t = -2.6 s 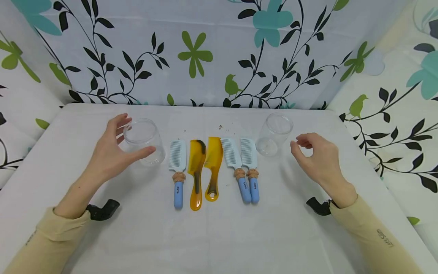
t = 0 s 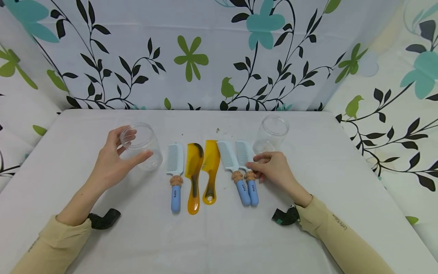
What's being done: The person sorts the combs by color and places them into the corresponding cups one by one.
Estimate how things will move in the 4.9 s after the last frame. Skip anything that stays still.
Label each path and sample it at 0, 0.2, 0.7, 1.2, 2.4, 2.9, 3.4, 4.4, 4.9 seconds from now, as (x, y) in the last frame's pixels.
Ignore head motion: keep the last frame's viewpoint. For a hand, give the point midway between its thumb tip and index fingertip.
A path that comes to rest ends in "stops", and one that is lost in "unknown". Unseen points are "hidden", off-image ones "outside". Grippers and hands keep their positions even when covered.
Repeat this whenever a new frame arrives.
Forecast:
light blue comb with bear handle: (250, 173) (249, 173) (248, 173) (247, 173) (248, 171) (249, 168) (247, 169) (229, 166) (218, 160)
right hand: (246, 162) (246, 163) (245, 164) (245, 164) (247, 160) (248, 157) (246, 158) (227, 155) (216, 148)

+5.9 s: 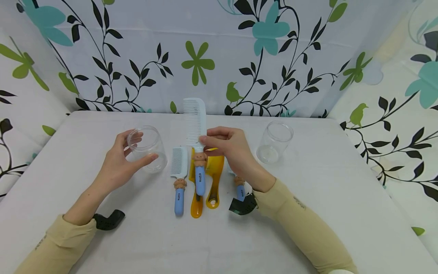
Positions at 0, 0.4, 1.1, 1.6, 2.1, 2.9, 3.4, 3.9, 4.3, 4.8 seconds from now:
light blue comb with bear handle: (199, 149) (191, 146) (178, 128) (171, 116) (166, 106) (154, 123) (146, 129) (142, 137) (141, 144) (143, 141)
right hand: (200, 137) (193, 135) (181, 121) (175, 110) (170, 101) (156, 118) (148, 122) (142, 128) (143, 129) (146, 132)

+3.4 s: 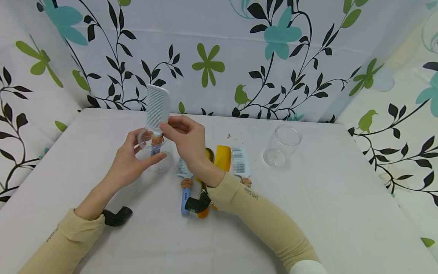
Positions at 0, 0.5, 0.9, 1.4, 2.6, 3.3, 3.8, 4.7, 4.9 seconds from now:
light blue comb with bear handle: (157, 129) (153, 137) (151, 143) (154, 140) (161, 137) stops
right hand: (161, 123) (154, 128) (155, 129) (158, 132) (181, 135) (201, 136) (216, 138) (240, 144) (240, 147)

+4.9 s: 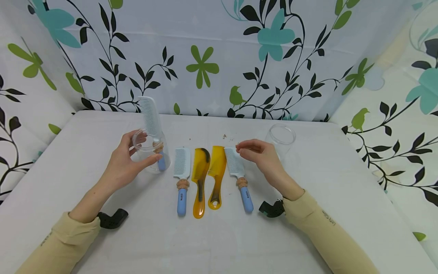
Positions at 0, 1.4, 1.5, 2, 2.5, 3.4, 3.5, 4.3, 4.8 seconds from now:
right hand: (236, 148) (238, 158) (237, 158) (234, 162) (232, 165) (233, 167) (234, 166) (238, 162) (238, 160)

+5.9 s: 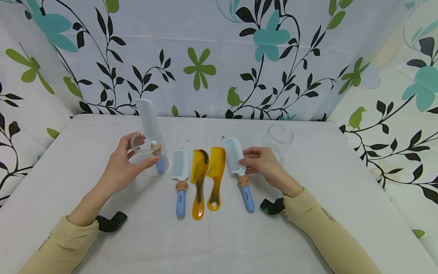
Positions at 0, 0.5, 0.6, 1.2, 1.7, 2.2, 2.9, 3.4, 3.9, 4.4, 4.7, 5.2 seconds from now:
light blue comb with bear handle: (242, 175) (240, 174) (240, 174) (238, 173) (232, 172) (223, 171) (213, 170) (205, 169) (199, 167) (192, 164) (188, 163) (183, 160)
right hand: (236, 157) (236, 157) (235, 157) (234, 156) (228, 154) (220, 153) (209, 152) (201, 151) (196, 148) (189, 146) (185, 144) (181, 141)

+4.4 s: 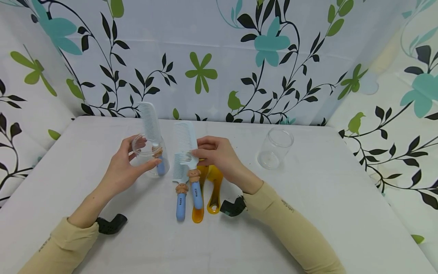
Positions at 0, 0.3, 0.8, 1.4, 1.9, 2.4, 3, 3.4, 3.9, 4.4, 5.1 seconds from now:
light blue comb with bear handle: (192, 166) (189, 165) (184, 161) (176, 154) (168, 135) (170, 116) (169, 114) (152, 127) (147, 135) (149, 149) (151, 152)
right hand: (190, 148) (186, 146) (182, 143) (176, 136) (174, 120) (178, 104) (175, 105) (156, 117) (147, 123) (148, 130) (166, 143)

